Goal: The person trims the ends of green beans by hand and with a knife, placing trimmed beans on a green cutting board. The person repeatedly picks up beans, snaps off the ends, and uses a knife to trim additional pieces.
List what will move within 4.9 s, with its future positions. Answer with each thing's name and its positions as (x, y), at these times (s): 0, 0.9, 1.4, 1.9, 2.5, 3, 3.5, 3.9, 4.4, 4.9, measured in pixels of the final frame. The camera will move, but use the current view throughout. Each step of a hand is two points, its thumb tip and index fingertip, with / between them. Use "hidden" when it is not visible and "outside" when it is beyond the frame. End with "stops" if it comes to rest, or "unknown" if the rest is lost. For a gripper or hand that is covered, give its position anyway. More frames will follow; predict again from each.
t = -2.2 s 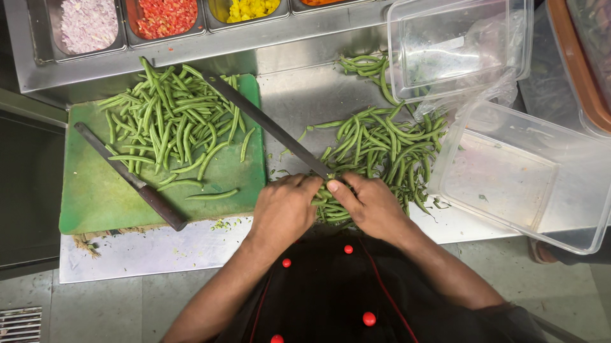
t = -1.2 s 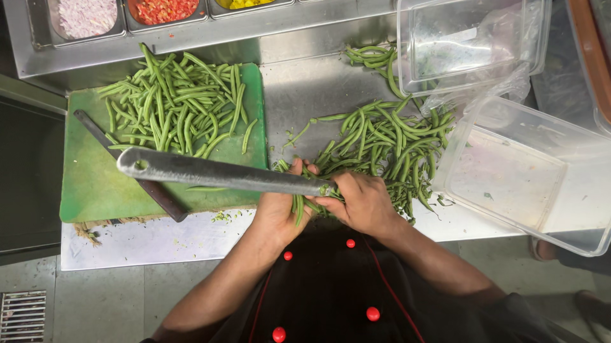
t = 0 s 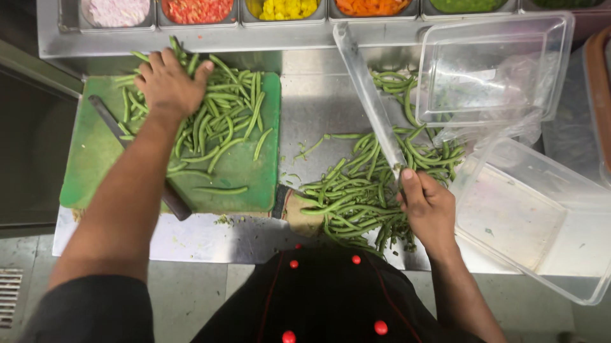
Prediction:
long knife with a hole in the blade tip: (381, 129) (423, 121) (348, 132) (333, 144) (294, 174) (392, 120) (396, 134) (402, 143) (339, 134) (330, 142)
handful of green beans: hidden hidden (338, 200) (311, 194) (285, 139) hidden hidden hidden hidden hidden
handful of green beans: hidden hidden hidden hidden hidden (326, 148) (340, 167) (357, 189) (350, 196) (304, 176)
left hand: (209, 63)/(166, 51) (345, 142)/(348, 136) (334, 209)/(332, 199) (315, 191)/(313, 185) (312, 155)/(314, 154) (328, 160)/(324, 162) (341, 171)/(351, 158) (338, 194)/(351, 178) (329, 198)/(340, 181) (306, 167)/(313, 162)
right hand: (404, 170)/(398, 192) (412, 184)/(413, 179) (359, 194)/(359, 194) (353, 205)/(359, 217) (345, 235)/(353, 233) (392, 194)/(389, 205) (393, 178)/(387, 194) (396, 192)/(392, 202) (365, 195)/(366, 194) (355, 212)/(367, 207)

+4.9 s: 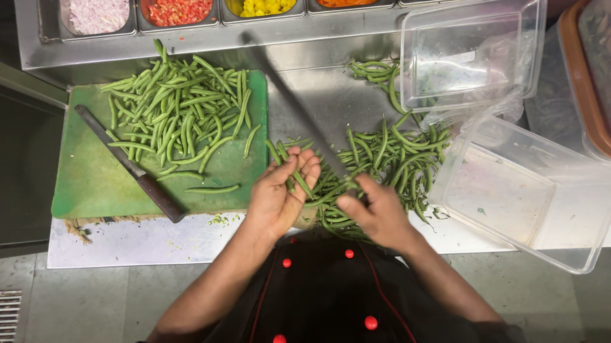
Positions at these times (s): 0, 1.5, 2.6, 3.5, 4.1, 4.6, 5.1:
long knife with a hole in the blade tip: (313, 131) (339, 129) (367, 112) (358, 140) (297, 118) (293, 125) (310, 145)
handful of green beans: (289, 167) (327, 170) (293, 119) (281, 158) (299, 178) (297, 173) (211, 127)
left hand: (290, 157)/(298, 152) (312, 174)/(314, 161) (308, 130)/(302, 132) (298, 163)/(303, 157) (300, 164)/(308, 174) (312, 173)/(316, 172) (234, 137)/(233, 132)
right hand: (341, 199)/(353, 194) (349, 180)/(347, 197) (375, 179)/(373, 190) (357, 167)/(352, 181) (332, 184)/(342, 179) (330, 194)/(335, 185) (338, 193)/(344, 193)

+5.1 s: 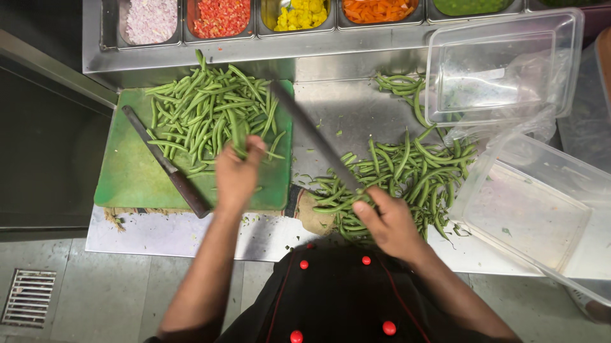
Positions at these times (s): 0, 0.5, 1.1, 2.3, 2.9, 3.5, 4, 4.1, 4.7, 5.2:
long knife with a hole in the blade tip: (330, 156) (386, 125) (362, 128) (333, 147) (373, 132) (346, 150) (322, 156) (308, 167) (419, 127) (339, 138)
green bean: hidden hidden (336, 173) (322, 176) hidden hidden hidden hidden hidden hidden
handful of green beans: hidden hidden hidden hidden hidden (345, 205) (335, 203) (336, 218) (338, 204) (339, 191)
left hand: (259, 146)/(258, 141) (323, 161)/(319, 157) (340, 181)/(339, 171) (318, 174)/(317, 165) (320, 163)/(321, 157) (359, 211)/(365, 197) (338, 189)/(341, 189) (344, 197)/(350, 195) (349, 174)/(354, 173) (326, 199)/(334, 184)
right hand: (356, 204)/(362, 205) (394, 188)/(396, 193) (376, 189)/(379, 195) (372, 189)/(376, 204) (382, 186)/(380, 205) (364, 204)/(364, 205) (350, 221)/(365, 209) (349, 221)/(362, 211) (418, 195)/(416, 207) (351, 205)/(360, 197)

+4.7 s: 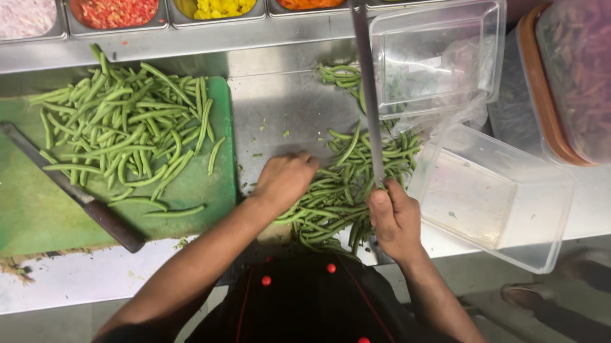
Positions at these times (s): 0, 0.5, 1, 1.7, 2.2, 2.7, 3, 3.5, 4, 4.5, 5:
long knife with a hole in the blade tip: (372, 119) (290, 136) (291, 131) (254, 155) (251, 164) (328, 134) (377, 114) (378, 116) (368, 115) (370, 117) (434, 123)
clear plastic container with white label: (434, 59) (434, 59) (434, 59) (434, 59) (434, 59) (434, 59) (434, 59) (446, 69) (404, 93) (362, 97) (428, 62)
crumpled clear plastic bag: (449, 103) (449, 103) (449, 103) (449, 103) (449, 103) (449, 103) (449, 103) (472, 74) (432, 113) (401, 117) (430, 101)
small pile of green beans: (342, 77) (342, 77) (342, 77) (342, 77) (342, 77) (342, 77) (342, 77) (360, 67) (322, 93) hidden hidden
handful of green beans: (295, 209) (296, 196) (303, 187) (280, 188) (281, 193) (119, 122) hidden hidden hidden hidden hidden
left hand: (304, 170)/(309, 168) (282, 207)/(289, 189) (290, 195)/(296, 180) (293, 184)/(293, 182) (292, 191)/(292, 184) (157, 111)/(104, 98) (333, 73)/(337, 64) (418, 94)/(424, 69) (373, 137)/(375, 109) (346, 152)/(341, 128) (400, 105)/(378, 88)
right hand: (377, 192)/(374, 202) (310, 210)/(318, 198) (320, 194)/(322, 208) (307, 212)/(319, 207) (300, 215)/(323, 203) (337, 199)/(347, 198) (368, 193)/(369, 192) (379, 183)/(375, 190) (374, 184)/(371, 186) (377, 193)/(371, 194) (414, 200)/(402, 207)

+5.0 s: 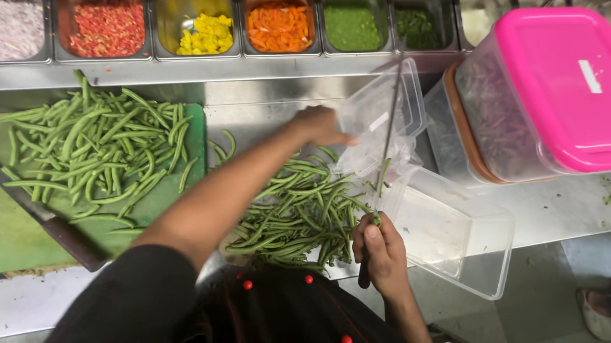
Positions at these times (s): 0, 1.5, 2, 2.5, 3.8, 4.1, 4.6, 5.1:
long knife with a hole in the blade tip: (386, 162) (264, 186) (245, 193) (241, 195) (273, 187) (282, 190) (324, 162) (329, 163)
clear plastic container with white label: (380, 114) (381, 130) stops
handful of green beans: hidden (278, 239) (254, 221) (268, 237) (252, 246) (245, 211) (286, 212) (299, 149)
left hand: (359, 147)/(341, 132) (273, 253)/(281, 236) (255, 227)/(258, 221) (259, 214)/(266, 209) (254, 222)/(257, 226) (248, 189)/(260, 189) (296, 200)/(304, 213) (303, 158)/(292, 151)
right hand: (371, 227)/(361, 235) (282, 248)/(288, 243) (283, 245)/(290, 256) (280, 253)/(283, 244) (248, 261)/(265, 259) (264, 255)/(269, 256) (321, 208)/(314, 221) (334, 218)/(331, 239)

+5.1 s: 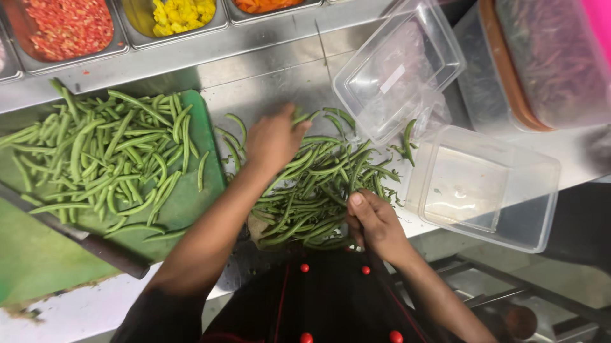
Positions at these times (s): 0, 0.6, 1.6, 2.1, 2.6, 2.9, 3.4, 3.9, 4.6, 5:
long knife with a hole in the blade tip: (339, 133) (327, 127) (263, 160) (315, 145) (318, 148) (310, 153) (277, 181) (317, 152) (312, 148) (321, 143)
handful of green beans: (300, 119) (309, 188) (283, 210) (264, 131) (296, 199) (280, 193) (246, 169) (266, 141) (296, 215) (262, 184)
left hand: (307, 129)/(292, 122) (309, 199)/(302, 189) (286, 194)/(295, 195) (267, 130)/(257, 133) (299, 211)/(300, 206) (292, 202)/(287, 198) (261, 178)/(254, 169) (275, 152)/(264, 153) (307, 229)/(303, 229) (273, 186)/(281, 191)
right hand: (355, 195)/(354, 216) (335, 186)/(336, 203) (291, 236)/(299, 221) (324, 213)/(330, 221) (328, 209)/(330, 221) (321, 215)/(328, 230) (310, 233)/(323, 231) (331, 213)/(337, 224) (330, 204)/(330, 223) (333, 212)/(341, 221)

